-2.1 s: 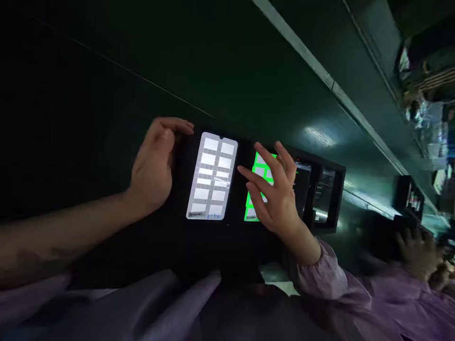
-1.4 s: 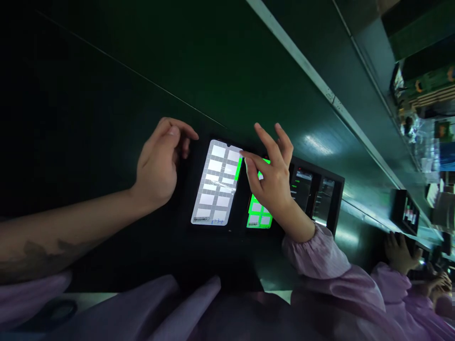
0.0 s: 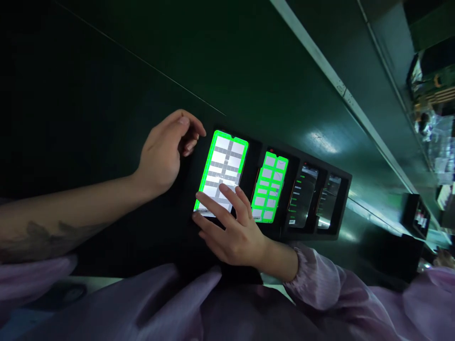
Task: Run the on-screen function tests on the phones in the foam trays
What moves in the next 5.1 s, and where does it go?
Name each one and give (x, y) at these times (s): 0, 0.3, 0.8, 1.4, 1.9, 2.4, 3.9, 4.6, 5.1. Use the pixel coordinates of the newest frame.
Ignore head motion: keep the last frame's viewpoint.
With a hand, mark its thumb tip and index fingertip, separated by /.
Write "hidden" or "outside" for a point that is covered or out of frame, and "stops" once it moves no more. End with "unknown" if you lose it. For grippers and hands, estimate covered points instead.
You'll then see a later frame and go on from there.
right hand: (203, 229)/(192, 215) (229, 229)/(218, 216) (241, 212)/(231, 203) (245, 157)/(234, 146) (230, 202)/(220, 187) (224, 221)/(213, 208) (237, 194)/(226, 179) (217, 168)/(206, 157) (251, 174)/(242, 162)

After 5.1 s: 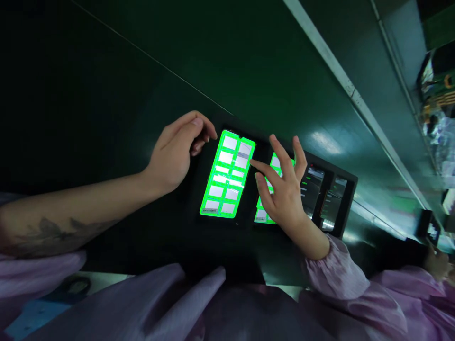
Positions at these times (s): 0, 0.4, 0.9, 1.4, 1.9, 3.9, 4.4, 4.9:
black foam tray of four phones: (274, 186) (274, 186) (277, 185) (276, 184) (276, 184) (297, 202) (297, 202) (294, 197)
left hand: (200, 118)/(213, 137) (198, 118)/(212, 136) (213, 134)/(215, 114) (211, 130)/(214, 118) (211, 127)/(212, 117) unknown
right hand: (258, 175)/(249, 163) (298, 194)/(292, 177) (251, 212)/(242, 197) (237, 212)/(231, 196) (266, 208)/(257, 193) (349, 230)/(338, 218) (319, 229)/(309, 220) (280, 216)/(280, 198)

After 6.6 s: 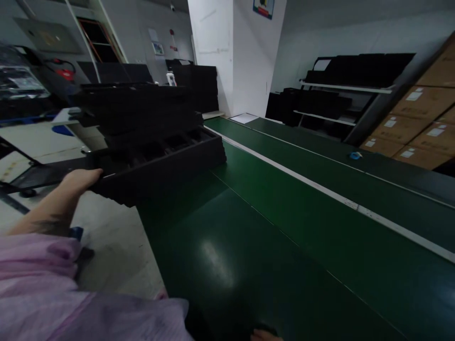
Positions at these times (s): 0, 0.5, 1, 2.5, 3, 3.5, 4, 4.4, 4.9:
black foam tray of four phones: hidden (169, 160) (284, 289) stops

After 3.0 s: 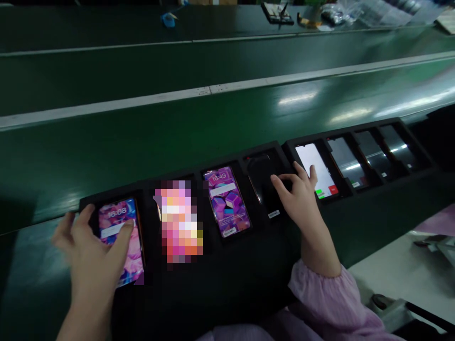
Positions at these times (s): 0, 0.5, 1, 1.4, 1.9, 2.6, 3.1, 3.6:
right hand: (269, 173)/(275, 178) (264, 183)/(272, 175) (228, 215)/(222, 215) (186, 242)/(178, 230) (275, 197)/(266, 193) (197, 261)/(187, 259) (188, 241)/(176, 240) (176, 245)/(162, 240)

